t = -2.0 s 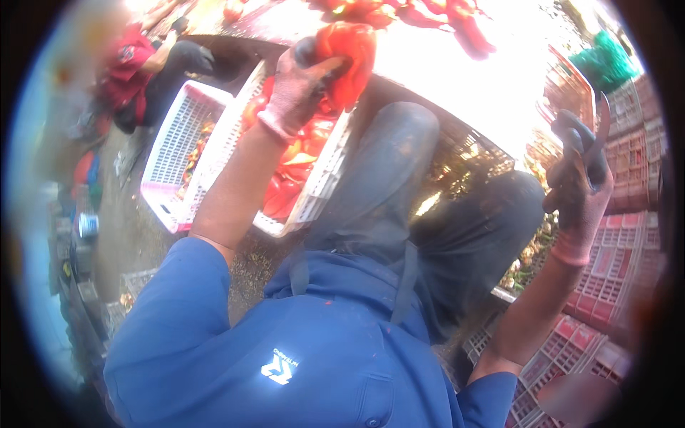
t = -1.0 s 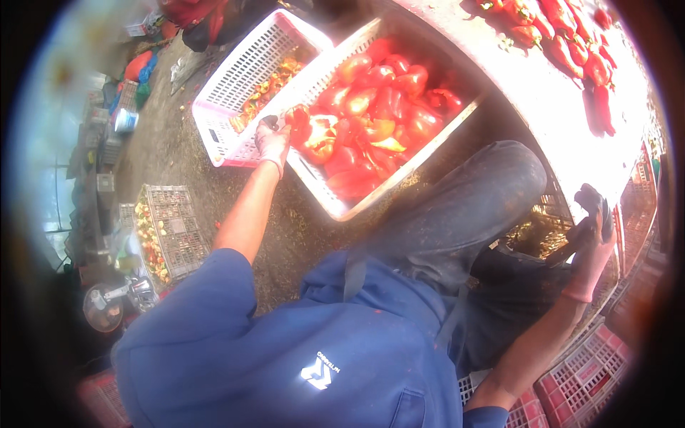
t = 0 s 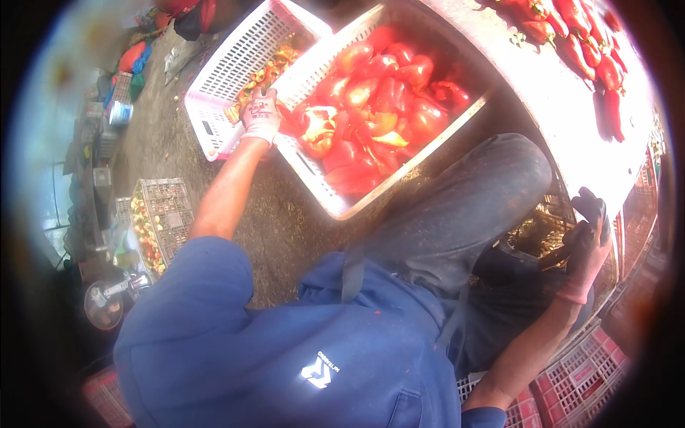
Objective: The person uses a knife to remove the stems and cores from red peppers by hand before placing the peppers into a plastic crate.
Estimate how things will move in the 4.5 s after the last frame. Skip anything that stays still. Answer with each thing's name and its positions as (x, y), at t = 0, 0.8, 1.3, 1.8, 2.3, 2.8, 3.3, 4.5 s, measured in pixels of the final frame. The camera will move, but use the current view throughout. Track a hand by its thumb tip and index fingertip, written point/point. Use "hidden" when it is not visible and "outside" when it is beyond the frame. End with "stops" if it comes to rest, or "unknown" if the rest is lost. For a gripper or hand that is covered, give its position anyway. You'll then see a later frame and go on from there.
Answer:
curved knife: (600, 223) (597, 221) (640, 211) (599, 170) (634, 191) (650, 202) (637, 186) (637, 188)
cored red pepper: (287, 118) (306, 116) (312, 110) (325, 112) hidden hidden hidden hidden
large red bell pepper: (613, 113) (613, 113) (613, 113) (613, 113) (613, 113) (608, 110) (625, 142) (631, 156)
pepper stem and core: hidden hidden hidden hidden hidden hidden (643, 130) (650, 145)
left hand: (274, 109)/(272, 94) (317, 126)/(298, 110) (313, 115)/(293, 104) (432, 107)/(430, 81) (610, 113)/(592, 85) (614, 115)/(599, 98) (628, 138)/(628, 138) (631, 161)/(635, 134)
right hand: (597, 203)/(589, 189) (589, 204)/(585, 190) (635, 193)/(628, 175) (588, 160)/(593, 160) (622, 192)/(622, 186) (640, 203)/(639, 197) (626, 199)/(632, 200) (629, 200)/(614, 193)

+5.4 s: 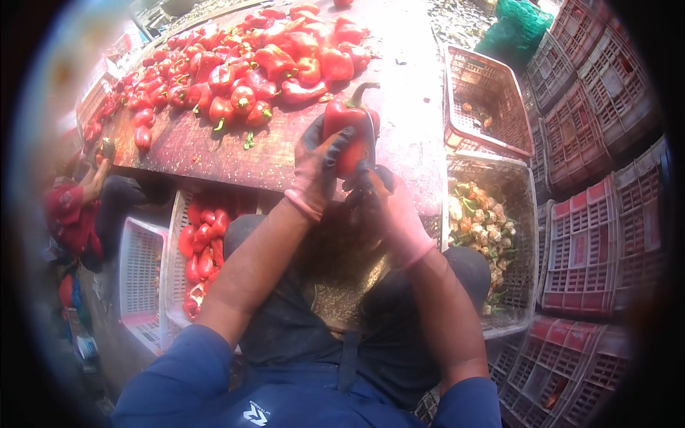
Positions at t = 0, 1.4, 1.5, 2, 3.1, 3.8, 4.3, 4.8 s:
curved knife: (371, 144) (387, 136) (390, 131) (364, 153) (366, 157) (358, 155) stops
large red bell pepper: (349, 137) (315, 128) (336, 150) (325, 194) (322, 205) (339, 219) (341, 223) (344, 223)
pepper stem and core: (361, 93) (313, 79) (342, 103) (337, 153) (329, 162) (375, 178) (377, 175) (378, 173)
left hand: (348, 131)/(349, 115) (313, 116)/(317, 100) (335, 143)/(347, 118) (325, 192)/(337, 156) (307, 196)/(347, 170) (348, 221)/(356, 184) (349, 230)/(352, 190) (350, 229)/(351, 187)
right hand: (364, 164)/(353, 184) (364, 169)/(370, 165) (363, 171)/(373, 154) (335, 205)/(347, 172) (337, 214)/(345, 185) (355, 188)/(360, 177) (357, 180)/(359, 181) (358, 173)/(357, 179)

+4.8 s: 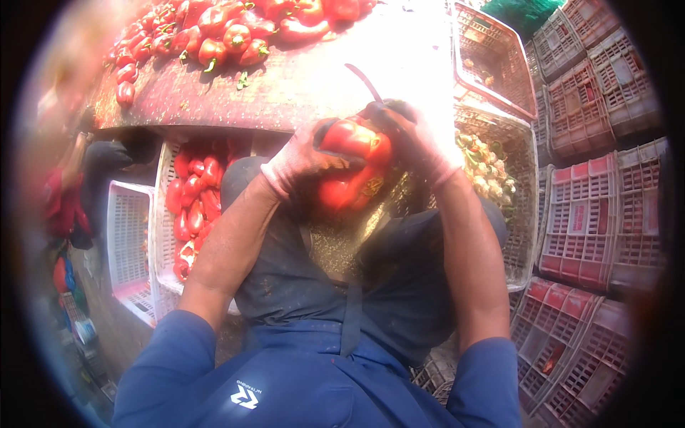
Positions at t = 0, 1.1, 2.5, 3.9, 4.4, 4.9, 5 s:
curved knife: (370, 88) (385, 72) (377, 82) (517, 106) (530, 166) (431, 128) (405, 126)
large red bell pepper: (353, 163) (351, 146) (346, 135) (352, 118) (359, 118) stops
pepper stem and core: (392, 110) (391, 106) (379, 115) (512, 130) hidden hidden hidden
left hand: (360, 169)/(360, 125) (355, 135)/(351, 108) (350, 111)/(352, 104) (345, 94)/(343, 88) (354, 96)/(353, 86) (361, 106)/(346, 88) (360, 108)/(343, 90)
right hand: (372, 108)/(367, 116) (383, 98)/(384, 100) (364, 115)/(386, 112) (492, 121)/(512, 124) (511, 182)/(519, 181) (427, 134)/(414, 134) (397, 136)/(384, 138)

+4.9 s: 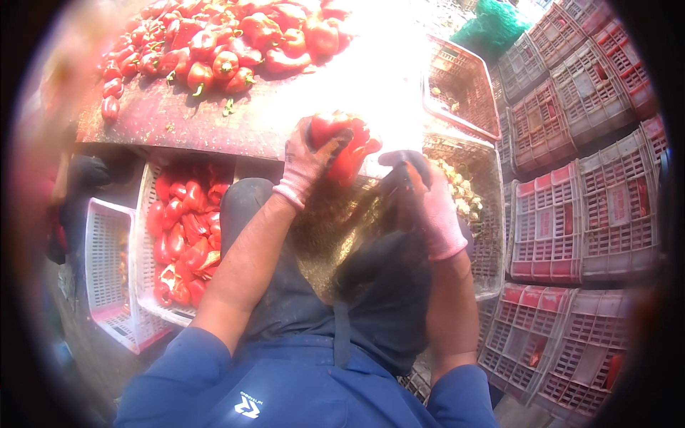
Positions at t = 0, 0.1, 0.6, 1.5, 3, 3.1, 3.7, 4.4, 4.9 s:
curved knife: (405, 155) (382, 154) (362, 124) hidden (347, 139) (346, 138) (375, 124) hidden hidden
large red bell pepper: (342, 144) (343, 145) (337, 136) (342, 121) (343, 121) (342, 120) (334, 115) (296, 110) (281, 106)
red pepper half: hidden hidden hidden hidden hidden hidden hidden (358, 119) (386, 113)
left hand: (341, 136)/(327, 120) (341, 138)/(325, 121) (346, 141)/(333, 115) (349, 130)/(341, 106) (346, 119)/(336, 100) (346, 120)/(337, 100) (319, 99)/(324, 92) (270, 87)/(301, 79) (266, 84)/(275, 81)
right hand: (402, 160)/(390, 160) (376, 162)/(364, 165) (362, 134)/(352, 151) (357, 122)/(351, 146) (344, 145)/(347, 168) (344, 145)/(347, 169) (348, 125)/(363, 128) (361, 131)/(360, 130) (384, 121)/(383, 127)

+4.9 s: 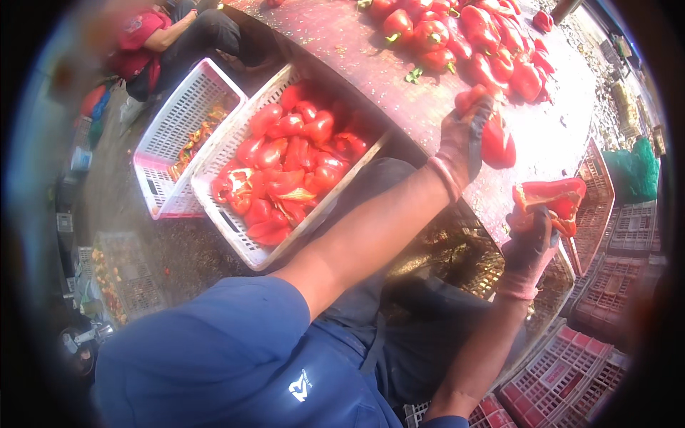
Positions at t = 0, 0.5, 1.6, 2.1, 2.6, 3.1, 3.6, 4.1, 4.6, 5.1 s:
curved knife: hidden hidden hidden hidden (531, 179) (518, 170) (506, 166) (491, 197) (491, 194) (487, 190)
large red bell pepper: (490, 128) (346, 94) (330, 111) (319, 126) stops
red pepper half: (549, 203) (551, 204) (524, 192) (493, 183) (388, 130) (302, 93) (295, 95) (296, 86) stops
left hand: (481, 91)/(484, 93) (349, 66)/(351, 69) (337, 110)/(329, 103) (464, 169)/(476, 156) (378, 108)/(391, 106) (313, 93)/(301, 73) (305, 98)/(299, 78) (323, 189)/(309, 165) (320, 222)/(312, 202) (323, 223)/(314, 204)
right hand: (545, 210)/(537, 210) (548, 213)/(543, 213) (523, 206)/(524, 198) (501, 195)/(493, 190) (508, 202)/(512, 185) (507, 192)/(499, 182) (492, 192)/(488, 181) (482, 215)/(488, 203) (486, 213)/(494, 201) (479, 215)/(485, 204)

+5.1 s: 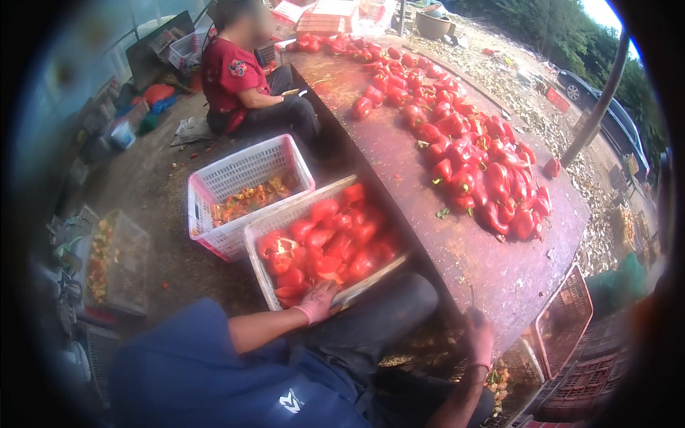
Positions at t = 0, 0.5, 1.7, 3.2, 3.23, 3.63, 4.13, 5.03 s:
curved knife: (472, 300) (468, 301) (478, 313) (513, 289) (514, 290) (511, 293) (489, 294) (501, 300)
tapered red pepper: (493, 218) (493, 218) (493, 218) (497, 238) (498, 242) (496, 281) (498, 269) (497, 283)
left hand: (338, 304)/(334, 288) (334, 304)/(332, 287) (389, 246)/(390, 226) (488, 238)/(488, 229) (490, 242)/(488, 233) (486, 281)/(488, 274) (490, 271)/(490, 266) (488, 282)/(488, 276)
right hand: (463, 317)/(469, 310) (463, 319)/(468, 317) (463, 317)/(473, 314) (500, 304)/(501, 302) (501, 305)/(502, 302) (503, 305)/(498, 305) (482, 306)/(478, 311) (482, 300)/(488, 301)

